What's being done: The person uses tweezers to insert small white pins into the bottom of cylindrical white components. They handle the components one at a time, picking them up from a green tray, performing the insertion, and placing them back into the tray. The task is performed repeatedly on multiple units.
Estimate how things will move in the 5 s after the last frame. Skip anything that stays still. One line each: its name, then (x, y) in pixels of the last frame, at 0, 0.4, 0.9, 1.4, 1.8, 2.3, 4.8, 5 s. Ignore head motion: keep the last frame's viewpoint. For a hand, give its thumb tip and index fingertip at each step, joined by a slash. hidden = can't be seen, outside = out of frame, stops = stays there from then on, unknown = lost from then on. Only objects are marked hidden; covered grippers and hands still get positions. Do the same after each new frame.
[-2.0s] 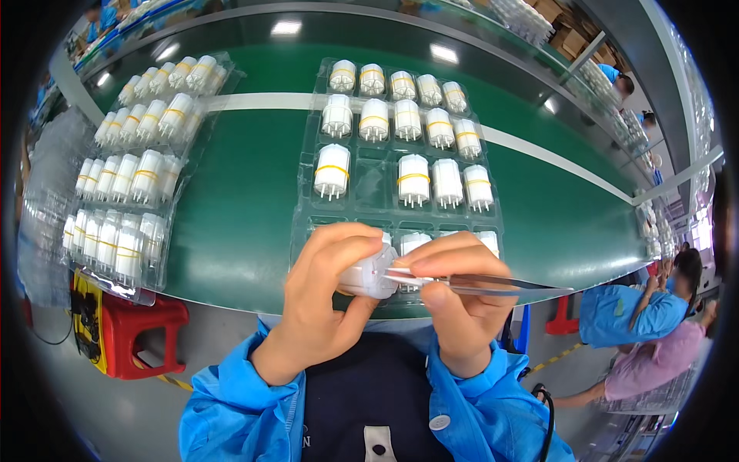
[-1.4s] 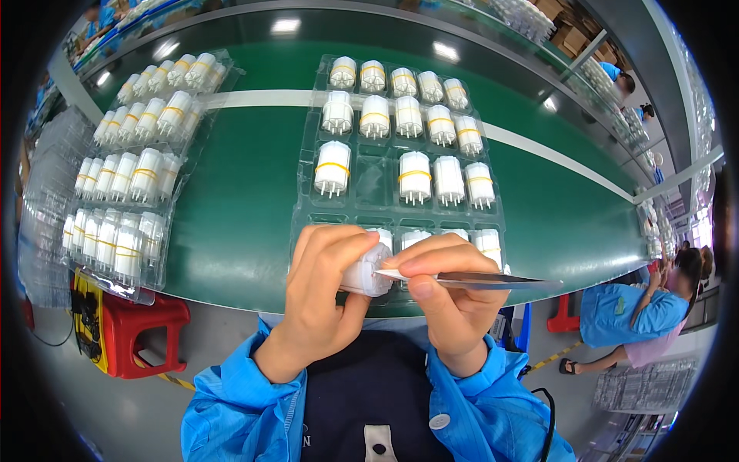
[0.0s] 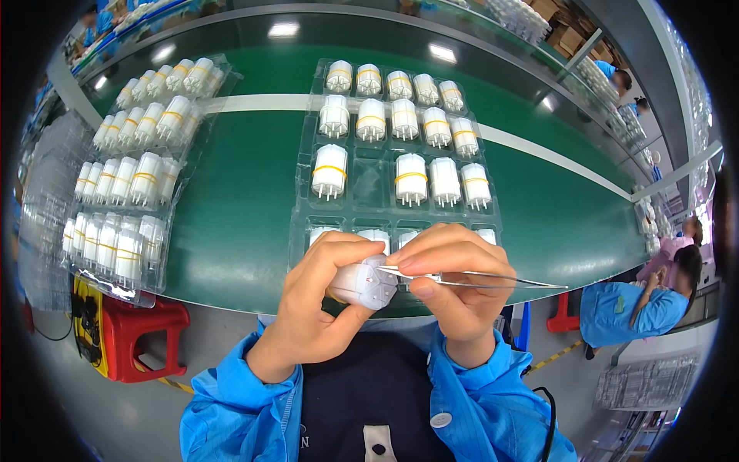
metal tweezers with white tips: (473, 278) (473, 274) (478, 263) (479, 284) (474, 285) (471, 293) (481, 266) (468, 284)
white cylindrical component with yellow band: (364, 281) (362, 280) (367, 276) (364, 252) (365, 261) (365, 264) (366, 273) (361, 262)
left hand: (374, 298)/(377, 249) (369, 300)/(376, 249) (379, 305)/(380, 234) (381, 273)/(351, 222) (375, 271)/(368, 227) (370, 273)/(372, 231) (365, 280)/(376, 238) (379, 281)/(367, 227)
right hand: (403, 284)/(402, 266) (406, 274)/(405, 262) (410, 271)/(408, 253) (409, 285)/(415, 255) (400, 286)/(406, 258) (394, 288)/(395, 268) (414, 278)/(417, 257) (399, 286)/(397, 266)

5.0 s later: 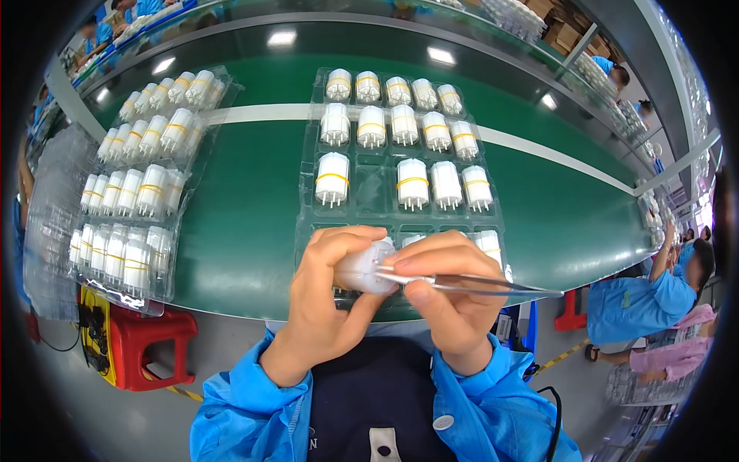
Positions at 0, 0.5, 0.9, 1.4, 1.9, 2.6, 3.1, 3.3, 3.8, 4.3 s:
metal tweezers with white tips: (470, 284) (473, 279) (473, 269) (470, 269) (469, 268) (464, 274) (471, 277) (474, 273) (494, 265) (469, 280)
left hand: (384, 285)/(370, 232) (374, 285)/(380, 237) (372, 283)/(382, 235) (366, 283)/(380, 232) (364, 282)/(379, 230) (367, 285)/(377, 233) (373, 295)/(379, 238) (372, 292)/(377, 240) (374, 281)/(376, 237) (375, 283)/(377, 231)
right hand: (403, 288)/(400, 269) (408, 280)/(409, 261) (410, 275)/(410, 259) (411, 273)/(408, 258) (412, 273)/(410, 259) (401, 276)/(401, 259) (408, 278)/(408, 257) (409, 274)/(409, 256) (425, 276)/(422, 255) (403, 280)/(407, 259)

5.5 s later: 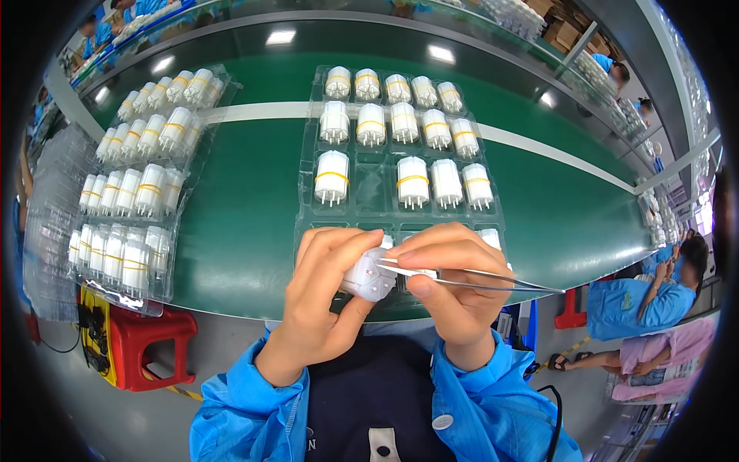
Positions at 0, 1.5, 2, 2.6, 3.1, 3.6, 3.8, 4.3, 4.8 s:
metal tweezers with white tips: (470, 278) (465, 294) (564, 244) (560, 232) (562, 246) (477, 293) (472, 292) (467, 281) (465, 287)
white cylindrical component with yellow band: (367, 274) (357, 269) (366, 250) (370, 204) (373, 176) stops
white cylindrical component with yellow band: (412, 181) (412, 181) (412, 181) (412, 181) (386, 231) (377, 275) (374, 278) stops
left hand: (374, 288)/(377, 235) (382, 287)/(356, 239) (387, 263)/(383, 218) (410, 181)/(398, 154) (403, 262)/(400, 182) (389, 293)/(389, 227) (379, 294)/(387, 229) stops
right hand: (402, 279)/(403, 257) (400, 301)/(402, 271) (547, 237)/(540, 216) (540, 214)/(538, 204) (546, 238)/(541, 218) (402, 299)/(406, 276) (400, 299)/(402, 277) (402, 291)/(400, 273) (398, 294)/(397, 282)

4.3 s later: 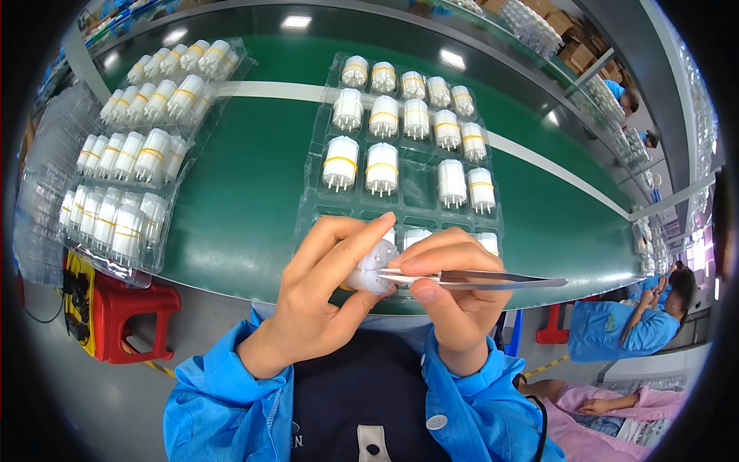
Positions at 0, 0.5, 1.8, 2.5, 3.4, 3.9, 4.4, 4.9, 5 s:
white cylindrical component with yellow band: (372, 268) (371, 269) (369, 287) (368, 268) (369, 269) (370, 280) stops
left hand: (377, 285)/(394, 218) (374, 287)/(392, 217) (386, 322)/(394, 238) (384, 280)/(385, 233) (380, 284)/(386, 236) (386, 299)/(388, 243) (387, 305)/(389, 249) stops

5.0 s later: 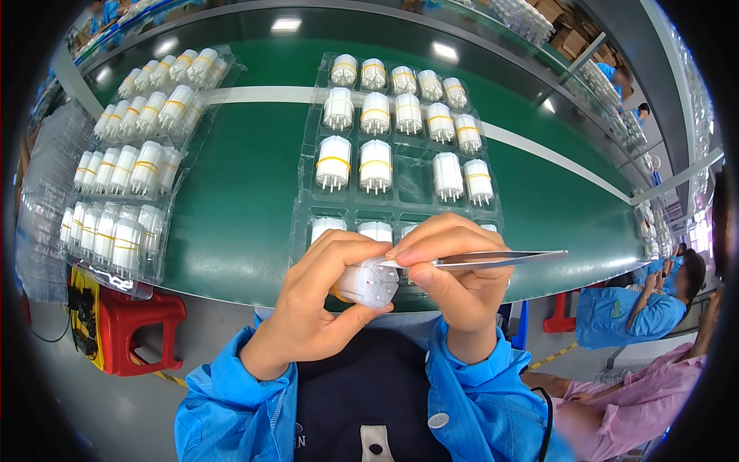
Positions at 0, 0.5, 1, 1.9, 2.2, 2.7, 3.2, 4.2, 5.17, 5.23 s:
metal tweezers with white tips: (473, 260) (474, 260) (473, 269) (464, 280) (462, 280) (459, 272) (462, 270) (463, 272) (466, 267) (466, 267)
white cylindrical component with yellow band: (366, 282) (367, 287) (365, 282) (364, 260) (364, 262) (364, 261) (366, 262) (362, 268) stops
left hand: (384, 304)/(384, 251) (381, 308)/(387, 256) (384, 311)/(387, 253) (378, 279)/(372, 226) (369, 274)/(376, 228) (367, 270)/(374, 228) (367, 269)/(374, 230) (375, 285)/(378, 236) (369, 284)/(377, 236) (367, 284)/(375, 237)

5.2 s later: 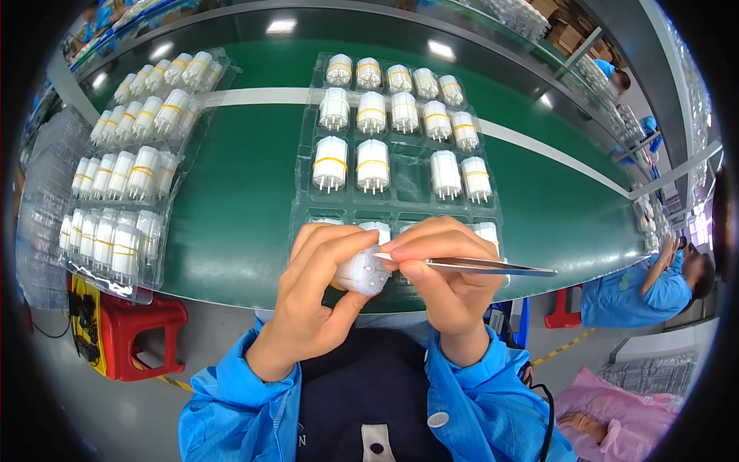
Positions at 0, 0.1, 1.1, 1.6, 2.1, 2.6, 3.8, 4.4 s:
left hand: (368, 285)/(375, 237) (366, 284)/(373, 238) (370, 280)/(372, 229) (360, 273)/(373, 228) (362, 273)/(376, 224) (361, 276)/(373, 227) (355, 275)/(375, 226) (362, 274)/(371, 222)

